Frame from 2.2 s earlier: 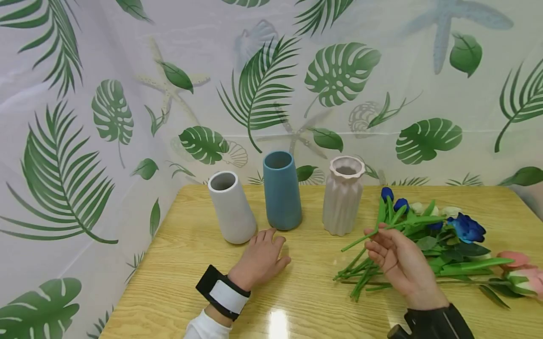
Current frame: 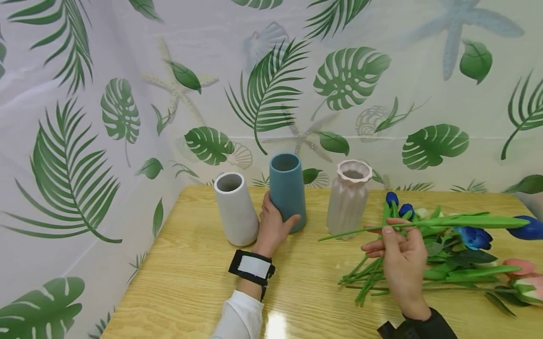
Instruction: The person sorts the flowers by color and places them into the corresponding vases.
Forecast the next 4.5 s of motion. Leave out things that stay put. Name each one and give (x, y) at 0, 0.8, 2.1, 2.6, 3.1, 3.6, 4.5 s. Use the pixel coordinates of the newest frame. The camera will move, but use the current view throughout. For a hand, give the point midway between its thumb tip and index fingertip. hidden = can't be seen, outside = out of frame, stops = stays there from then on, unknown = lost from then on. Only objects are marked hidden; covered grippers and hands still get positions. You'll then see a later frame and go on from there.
blue tulip: (450, 223) (407, 247) (333, 179) (304, 154) stops
right hand: (387, 222) (348, 201) (305, 168) (305, 168) (307, 194) (309, 202) (367, 247)

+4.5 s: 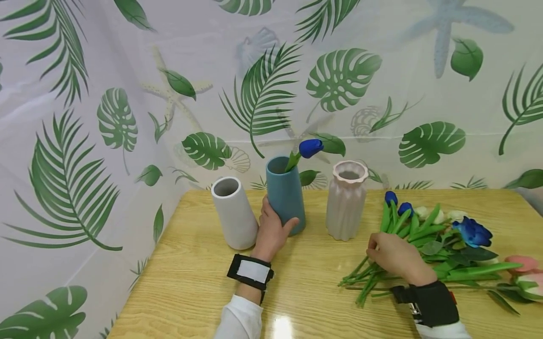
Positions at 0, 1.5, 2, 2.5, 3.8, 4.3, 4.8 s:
blue tulip: (396, 228) (372, 219) (364, 223) (376, 213) (424, 213) (402, 282) (372, 283)
right hand: (366, 247) (366, 220) (356, 221) (364, 213) (357, 216) (350, 227) (331, 225)

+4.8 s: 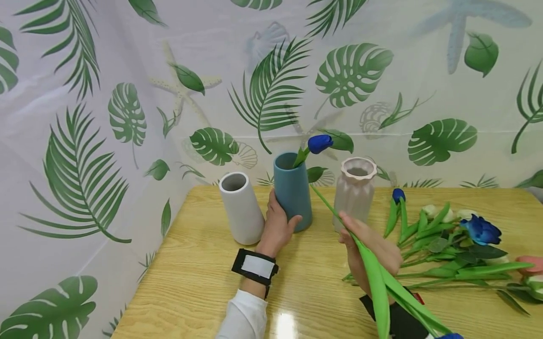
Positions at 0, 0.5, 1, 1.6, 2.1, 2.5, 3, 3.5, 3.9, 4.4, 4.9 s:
blue tulip: (386, 278) (362, 243) (343, 218) (299, 167) (277, 154) (281, 156) stops
right hand: (342, 220) (322, 194) (314, 183) (293, 166) (289, 167) (299, 170) (306, 194) (325, 227) (343, 240) (375, 247) (376, 247)

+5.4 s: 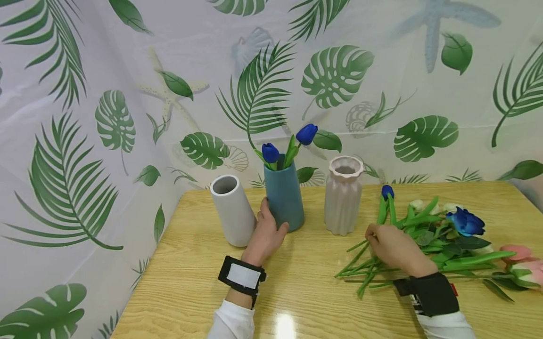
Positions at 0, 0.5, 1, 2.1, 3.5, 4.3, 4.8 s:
white tulip: (417, 220) (414, 212) (416, 212) (408, 208) (416, 198) (426, 192) (419, 194)
right hand: (365, 232) (371, 207) (387, 208) (378, 203) (369, 202) (366, 202) (372, 198)

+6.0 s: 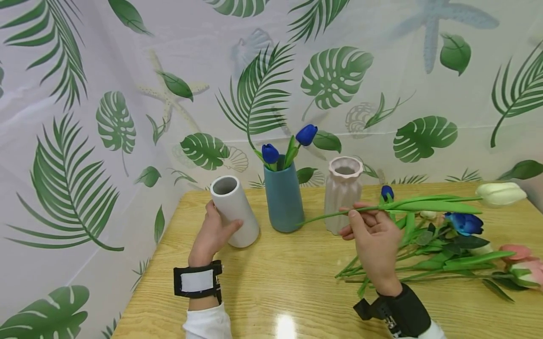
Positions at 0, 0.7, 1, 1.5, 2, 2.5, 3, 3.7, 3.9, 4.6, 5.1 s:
white tulip: (420, 204) (390, 256) (361, 254) (322, 219) (298, 211) (267, 179) (206, 180) stops
right hand: (356, 209) (322, 217) (300, 213) (274, 202) (257, 195) (243, 183) (247, 196) (259, 219) (262, 234) (291, 251) (322, 244)

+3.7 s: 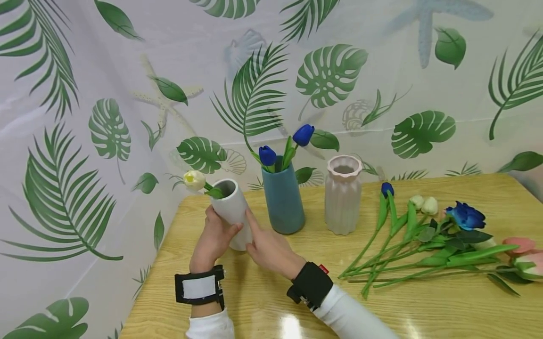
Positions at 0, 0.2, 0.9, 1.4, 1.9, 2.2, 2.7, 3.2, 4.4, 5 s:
white tulip: (430, 245) (430, 245) (430, 245) (430, 245) (430, 245) (430, 245) (439, 244) (434, 234) (430, 221) (431, 213)
right hand: (258, 222) (262, 237) (292, 253) (323, 244) (374, 233) (386, 240) (384, 242) (382, 232) (400, 206) (401, 197)

